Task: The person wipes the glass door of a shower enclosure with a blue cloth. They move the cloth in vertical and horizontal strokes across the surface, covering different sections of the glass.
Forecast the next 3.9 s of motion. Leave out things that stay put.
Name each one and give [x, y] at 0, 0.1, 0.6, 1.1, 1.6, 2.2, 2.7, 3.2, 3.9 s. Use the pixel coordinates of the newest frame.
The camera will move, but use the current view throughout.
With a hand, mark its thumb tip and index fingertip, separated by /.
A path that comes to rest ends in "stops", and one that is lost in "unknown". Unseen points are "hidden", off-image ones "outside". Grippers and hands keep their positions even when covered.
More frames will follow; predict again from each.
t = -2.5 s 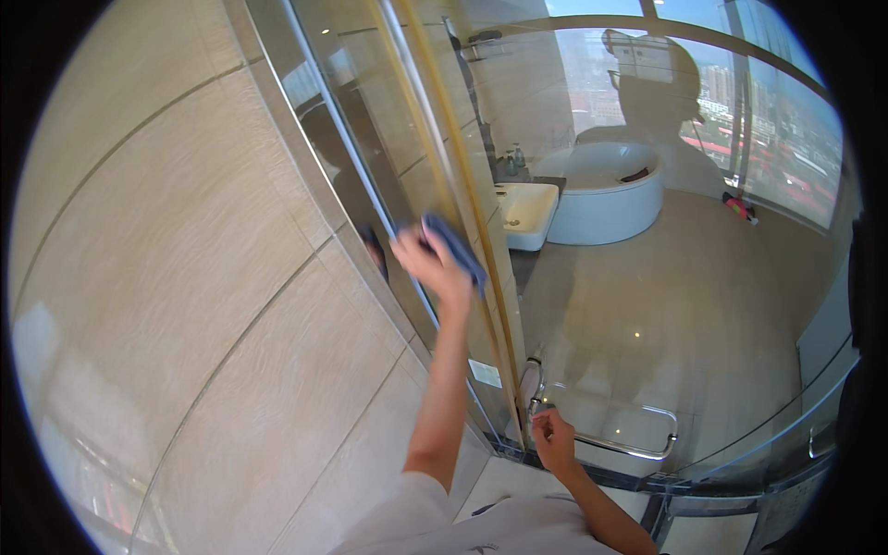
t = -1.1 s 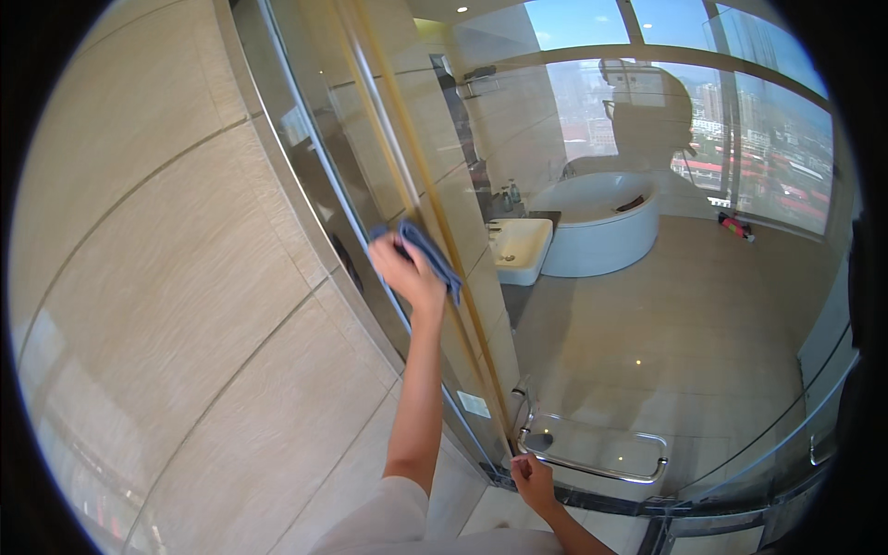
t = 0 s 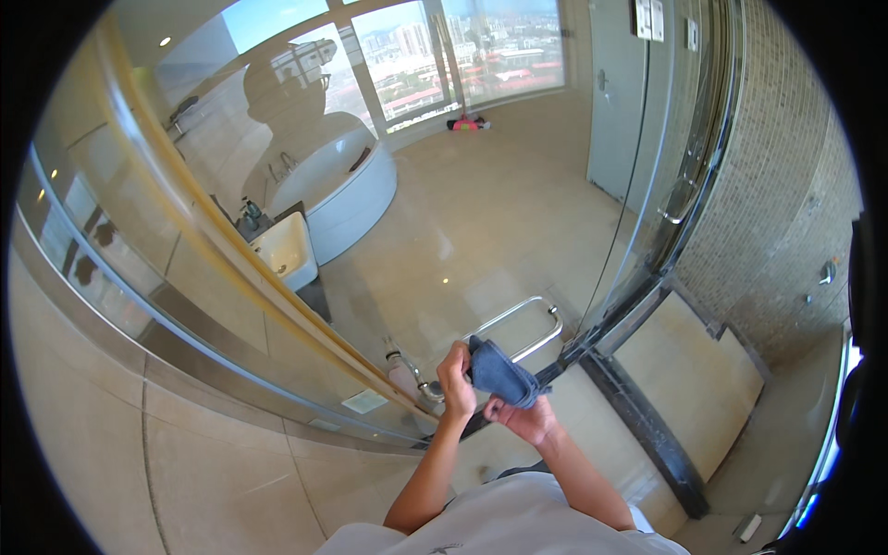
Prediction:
blue cloth: [501, 373] [484, 381] [517, 196] [511, 154] [282, 198] [272, 209] [369, 317] [371, 325] [391, 339]
left hand: [452, 348]/[461, 367] [441, 354]/[447, 374] [361, 387]/[382, 389] [386, 383]/[397, 382] [392, 360]/[380, 340] [415, 357]/[395, 337] [456, 370]/[438, 358] [451, 390]/[445, 377] [457, 419]/[461, 411]
right hand: [525, 373]/[500, 378] [504, 381]/[482, 383] [503, 208]/[519, 188] [505, 155]/[512, 136] [316, 234]/[247, 208] [304, 244]/[277, 245] [392, 325]/[384, 322] [384, 337]/[371, 335] [396, 349]/[389, 349]

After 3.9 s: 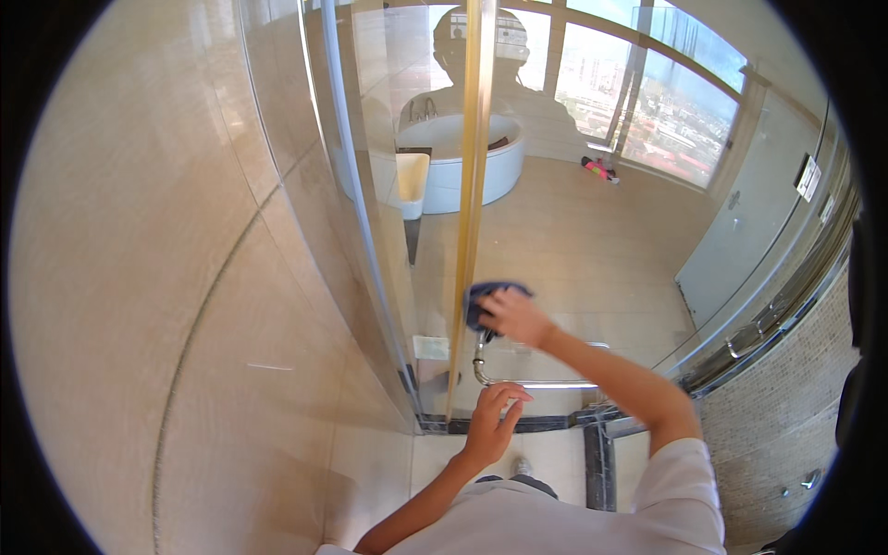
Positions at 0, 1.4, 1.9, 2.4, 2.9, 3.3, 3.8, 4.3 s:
blue cloth: [495, 305] [500, 219] [487, 307] [510, 185] [589, 103] [549, 275] [580, 307] [604, 277]
left hand: [519, 404]/[526, 398] [560, 378]/[566, 372] [562, 376]/[568, 370] [547, 389]/[552, 385] [536, 374]/[541, 372] [555, 393]/[560, 392] [577, 383]/[582, 380] [593, 381]/[597, 378]
right hand: [495, 316]/[488, 312] [503, 246]/[497, 237] [493, 323]/[484, 315] [522, 212]/[501, 200] [602, 139]/[582, 112] [555, 285]/[541, 281] [580, 313]/[575, 309] [610, 283]/[596, 275]

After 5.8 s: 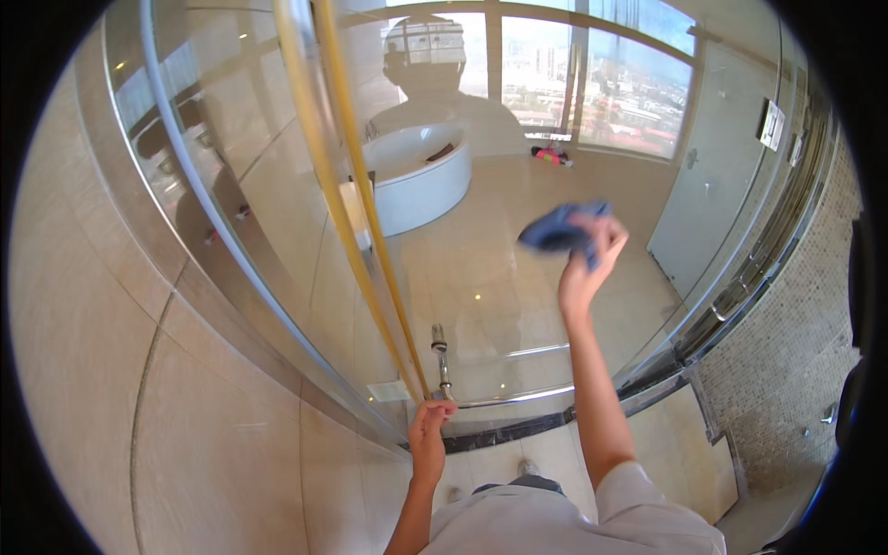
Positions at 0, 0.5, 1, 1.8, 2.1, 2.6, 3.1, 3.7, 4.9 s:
blue cloth: [563, 232] [560, 239] [575, 240] [451, 301] [427, 179] [592, 116] [437, 118] [532, 92] [455, 206]
left hand: [438, 407]/[451, 407] [472, 405]/[482, 400] [481, 405]/[491, 400] [454, 393]/[466, 393] [449, 401]/[461, 402] [463, 402]/[475, 402] [520, 387]/[532, 385] [502, 407]/[515, 405] [455, 406]/[467, 407]
right hand: [566, 243]/[562, 217] [553, 249]/[558, 229] [579, 245]/[577, 234] [453, 318]/[435, 304] [463, 248]/[438, 224] [563, 151]/[575, 127] [450, 175]/[433, 115] [526, 141]/[513, 96] [459, 242]/[435, 229]

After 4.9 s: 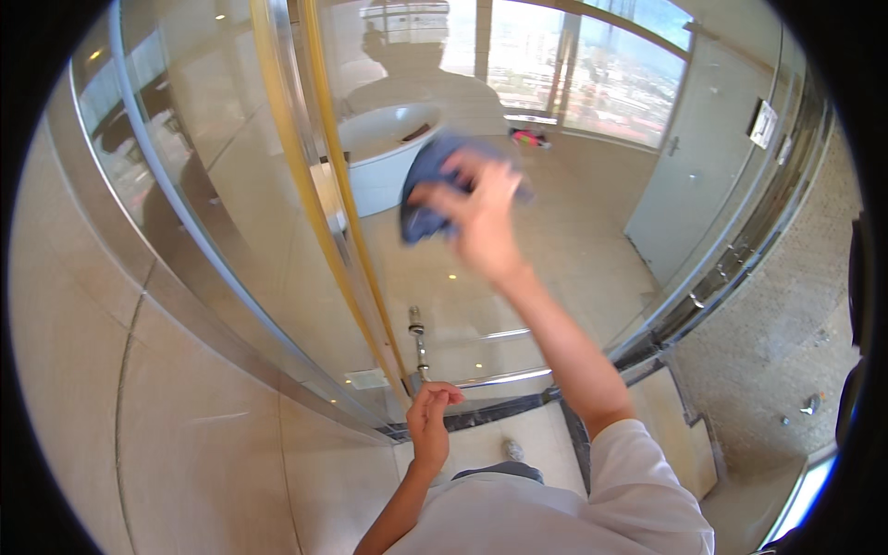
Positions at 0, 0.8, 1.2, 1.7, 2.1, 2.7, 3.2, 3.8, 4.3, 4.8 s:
blue cloth: [447, 186] [532, 307] [538, 242] [434, 213] [544, 194] [425, 267] [531, 260] [402, 295] [454, 283] [459, 274]
left hand: [443, 393]/[455, 394] [523, 393]/[530, 391] [518, 387]/[527, 384] [462, 399]/[472, 398] [429, 397]/[438, 396] [449, 426]/[453, 421] [474, 421]/[476, 414] [435, 425]/[439, 417] [404, 409]/[409, 406] [414, 433]/[419, 428]
right hand: [449, 224]/[425, 210] [526, 315]/[519, 292] [530, 269]/[533, 223] [459, 233]/[425, 192] [536, 239]/[547, 190] [444, 293]/[441, 257] [517, 275]/[526, 252] [394, 312]/[393, 289] [452, 299]/[454, 277] [459, 288]/[458, 268]

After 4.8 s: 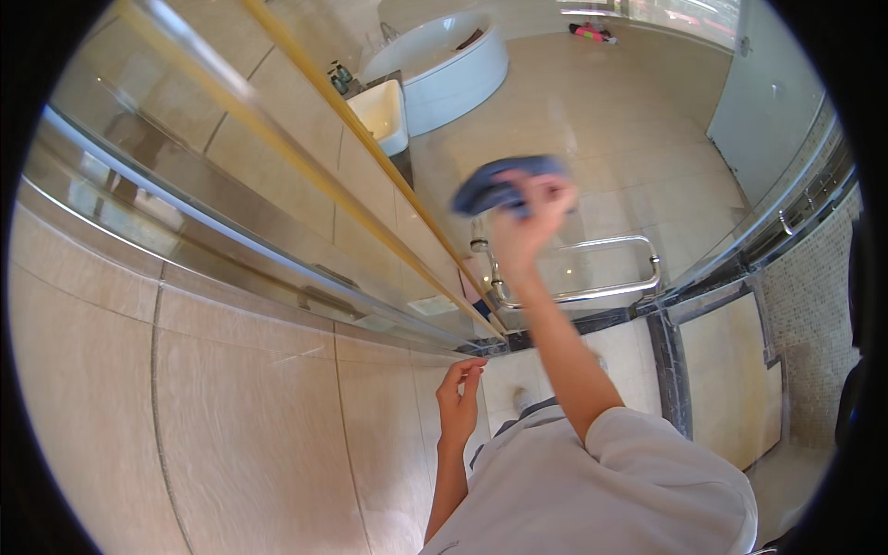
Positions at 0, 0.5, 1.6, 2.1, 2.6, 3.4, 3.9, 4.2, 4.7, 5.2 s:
blue cloth: [508, 186] [485, 159] [473, 248] [474, 258] [506, 257] [517, 252] [464, 266] [558, 256] [732, 214] [614, 212]
left hand: [475, 369]/[480, 362] [506, 359]/[511, 353] [488, 369]/[497, 367] [484, 367]/[492, 363] [537, 343]/[541, 341] [493, 371]/[499, 367] [468, 380]/[476, 378] [522, 333]/[529, 333] [671, 289]/[672, 290] [598, 320]/[600, 318]
right hand: [510, 202]/[505, 179] [490, 188]/[490, 157] [492, 264]/[482, 237] [487, 271]/[478, 248] [515, 266]/[512, 245] [529, 260]/[528, 239] [477, 277]/[468, 261] [567, 268]/[565, 244] [731, 216]/[739, 208] [606, 227]/[623, 203]

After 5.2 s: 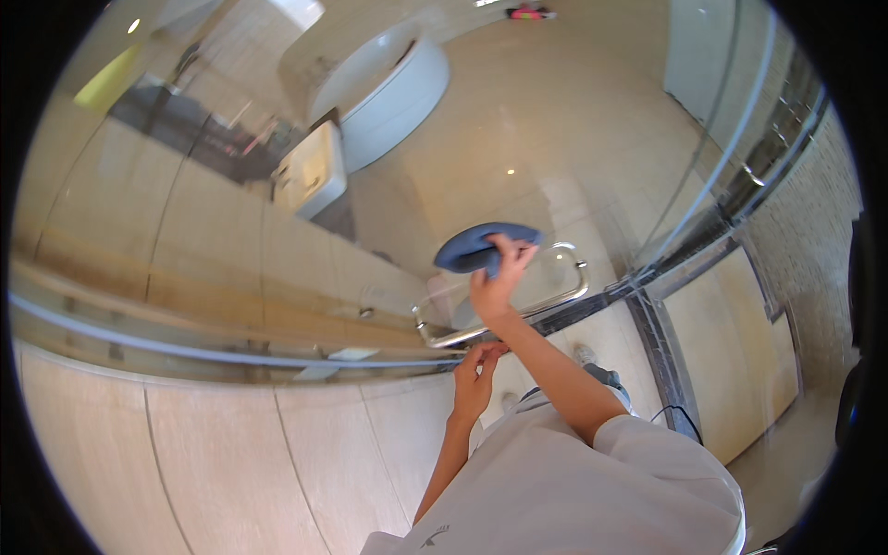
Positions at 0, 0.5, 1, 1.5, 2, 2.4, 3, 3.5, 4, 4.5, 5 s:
blue cloth: [483, 246] [383, 309] [542, 200] [639, 167] [669, 21] [496, 83] outside hidden outside outside [304, 160]
left hand: [494, 352]/[501, 348] [429, 404]/[438, 399] [501, 379]/[510, 377] [569, 348]/[578, 347] [522, 324]/[533, 323] [474, 330]/[490, 329] [390, 351]/[406, 345] [576, 293]/[588, 293] [521, 332]/[531, 325] [474, 349]/[484, 341] [499, 348]/[508, 340]
right hand: [481, 262]/[488, 236] [391, 323]/[377, 305] [553, 223]/[553, 203] [635, 186]/[647, 170] [663, 46]/[676, 25] [504, 111]/[490, 82] outside outside outside [493, 58]/[516, 10] [323, 234]/[304, 145]

